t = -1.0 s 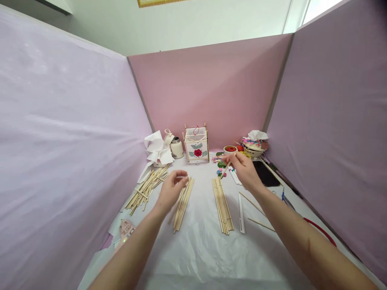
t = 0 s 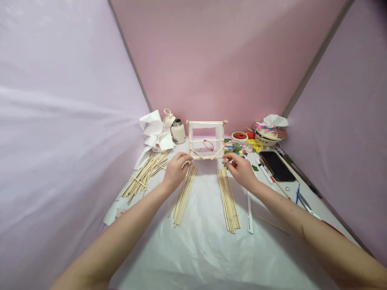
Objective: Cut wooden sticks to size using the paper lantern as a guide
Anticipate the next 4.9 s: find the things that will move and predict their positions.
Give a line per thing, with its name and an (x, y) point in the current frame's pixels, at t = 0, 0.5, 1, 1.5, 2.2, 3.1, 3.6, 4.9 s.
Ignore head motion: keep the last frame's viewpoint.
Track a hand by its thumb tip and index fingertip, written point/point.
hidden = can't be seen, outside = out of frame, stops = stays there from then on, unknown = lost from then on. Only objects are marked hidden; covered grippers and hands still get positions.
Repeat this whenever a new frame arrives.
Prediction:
paper lantern with red rose: (206, 141) (208, 150) (207, 147) (204, 130) (207, 134) stops
short wooden stick: hidden hidden hidden hidden (231, 229) (231, 244) (229, 248) (235, 263)
left hand: (189, 161)/(193, 160) (188, 175)/(195, 174) (189, 169)/(194, 168) (191, 124)/(191, 121) (234, 237)/(236, 242) (224, 251)/(231, 249) (226, 253)/(232, 254) (191, 223)/(193, 221)
right hand: (224, 161)/(223, 158) (227, 176)/(224, 172) (226, 170)/(224, 167) (219, 121)/(219, 121) (237, 211)/(222, 214) (245, 238)/(239, 243) (243, 247)/(233, 242) (240, 232)/(241, 238)

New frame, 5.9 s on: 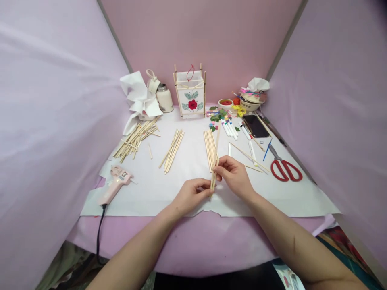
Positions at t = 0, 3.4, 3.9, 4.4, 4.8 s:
short wooden stick: (215, 176) (200, 169) stops
long wooden stick: (216, 157) (198, 152) stops
left hand: (213, 191)/(216, 190) (202, 180)/(204, 177) stops

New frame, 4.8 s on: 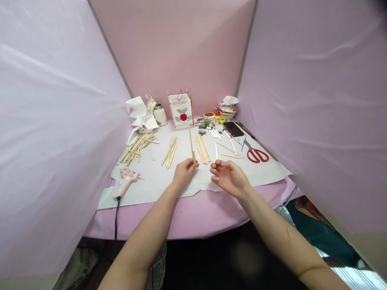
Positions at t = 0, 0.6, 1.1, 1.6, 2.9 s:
right hand: (221, 165)/(221, 164) (216, 167)/(218, 169) (215, 168)/(216, 172) (200, 157)/(197, 152) (193, 154)/(191, 156)

